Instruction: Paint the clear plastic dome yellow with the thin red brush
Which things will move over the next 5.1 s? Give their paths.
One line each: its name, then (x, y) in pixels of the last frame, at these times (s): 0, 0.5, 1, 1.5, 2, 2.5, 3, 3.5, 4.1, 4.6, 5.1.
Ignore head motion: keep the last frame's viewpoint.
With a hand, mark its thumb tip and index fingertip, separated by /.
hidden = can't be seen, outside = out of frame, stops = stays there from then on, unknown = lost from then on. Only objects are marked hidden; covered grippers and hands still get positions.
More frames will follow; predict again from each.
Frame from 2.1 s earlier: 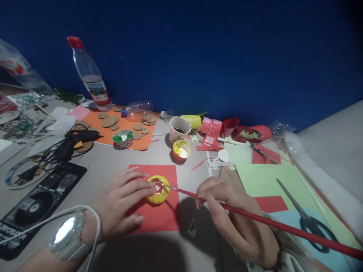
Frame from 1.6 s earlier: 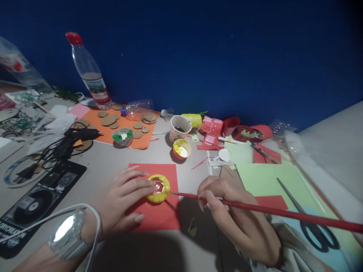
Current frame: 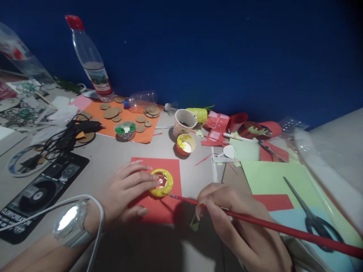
thin red paintbrush: (265, 224) (267, 215) (264, 200) (264, 202) (260, 227) (258, 229) (239, 238) (232, 240) (230, 239) (227, 242) (270, 179)
left hand: (148, 212)/(158, 183) (149, 212)/(158, 183) (146, 217)/(158, 184) (145, 219)/(159, 184) (146, 218)/(160, 183) (145, 217)/(160, 183) (146, 216)/(159, 183) (146, 217)/(159, 182) (146, 215)/(160, 183) (146, 215)/(160, 182) (146, 220)/(159, 183)
right hand: (207, 201)/(206, 216) (206, 195)/(205, 210) (206, 188)/(204, 202) (205, 192)/(202, 205) (201, 201)/(197, 217) (197, 204)/(196, 223) (196, 212)/(193, 223) (198, 210)/(193, 226) (199, 212)/(194, 226) (200, 211)/(200, 231) (234, 168)/(228, 175)

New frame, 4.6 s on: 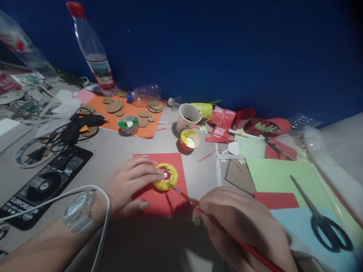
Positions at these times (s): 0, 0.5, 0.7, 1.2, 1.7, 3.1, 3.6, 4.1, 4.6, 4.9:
thin red paintbrush: (233, 236) (281, 174) (294, 153) (266, 137) (269, 139) (295, 195) (295, 205) (291, 210) stops
left hand: (149, 208)/(163, 177) (149, 212)/(162, 178) (147, 216)/(163, 178) (147, 211)/(163, 178) (147, 210)/(162, 178) (149, 207)/(164, 178) (150, 206)/(164, 178) stops
right hand: (205, 205)/(204, 225) (242, 163)/(236, 170) (235, 140)/(233, 146) (219, 132)/(220, 141) (218, 134)/(219, 144) (226, 182)/(219, 194) (220, 188)/(217, 203) (216, 189)/(216, 205) (215, 190)/(218, 202) (215, 187)/(218, 199)

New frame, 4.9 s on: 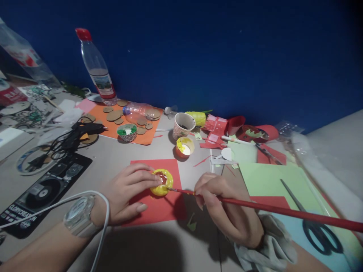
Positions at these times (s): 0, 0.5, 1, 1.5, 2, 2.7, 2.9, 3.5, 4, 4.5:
thin red paintbrush: (267, 208) (266, 209) (264, 210) (260, 206) (261, 181) (259, 206) (254, 220) (276, 151) (261, 149) (261, 146)
right hand: (205, 189)/(207, 200) (204, 194)/(203, 204) (201, 194)/(202, 205) (205, 190)/(205, 200) (211, 177)/(209, 186) (206, 190)/(206, 200) (201, 200)/(200, 210) (220, 144)/(219, 152) (209, 142)/(209, 151) (212, 141)/(211, 152)

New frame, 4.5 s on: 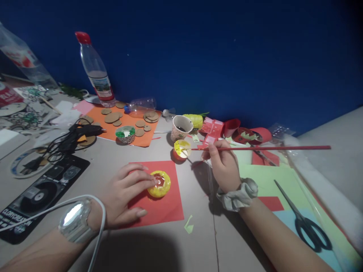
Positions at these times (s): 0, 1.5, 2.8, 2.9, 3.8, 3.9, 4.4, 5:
thin red paintbrush: (255, 148) hidden (252, 167) (251, 169) (249, 175) (250, 170) (248, 165) (248, 161)

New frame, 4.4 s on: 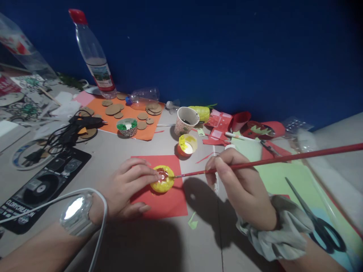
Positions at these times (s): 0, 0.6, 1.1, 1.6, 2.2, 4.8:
thin red paintbrush: (267, 162) (267, 157) (268, 158) (267, 165) (278, 149) (285, 151)
left hand: (150, 209)/(159, 179) (150, 209)/(159, 179) (150, 209)/(158, 179) (150, 208)/(158, 179) (146, 206)/(155, 175) (152, 200)/(158, 178)
right hand: (217, 162)/(213, 176) (218, 158)/(215, 174) (218, 160)/(217, 177) (218, 162)/(215, 178) (213, 151)/(205, 168) (210, 152)/(208, 172)

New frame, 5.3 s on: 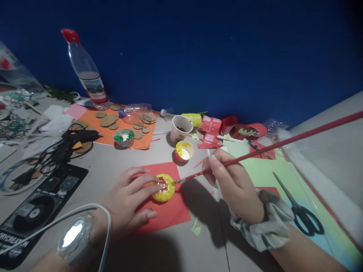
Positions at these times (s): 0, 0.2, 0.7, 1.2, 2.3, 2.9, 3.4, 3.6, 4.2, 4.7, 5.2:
thin red paintbrush: (267, 147) (267, 146) (297, 148) (332, 107) (261, 154) (268, 158) (248, 154) (245, 150) (248, 149) (252, 148) (259, 150)
left hand: (157, 210)/(160, 186) (155, 207)/(161, 186) (153, 201)/(155, 173) (142, 188)/(149, 177) (147, 195)/(157, 185) (126, 156)/(141, 153) (147, 129)/(152, 149) (152, 131)/(153, 151) (156, 132)/(156, 152) stops
right hand: (212, 158)/(210, 175) (211, 156)/(209, 172) (238, 138)/(229, 146) (248, 100)/(237, 116) (210, 157)/(205, 174) (228, 142)/(220, 144) (214, 149)/(205, 154) (211, 149)/(204, 154) (212, 148)/(205, 154) stops

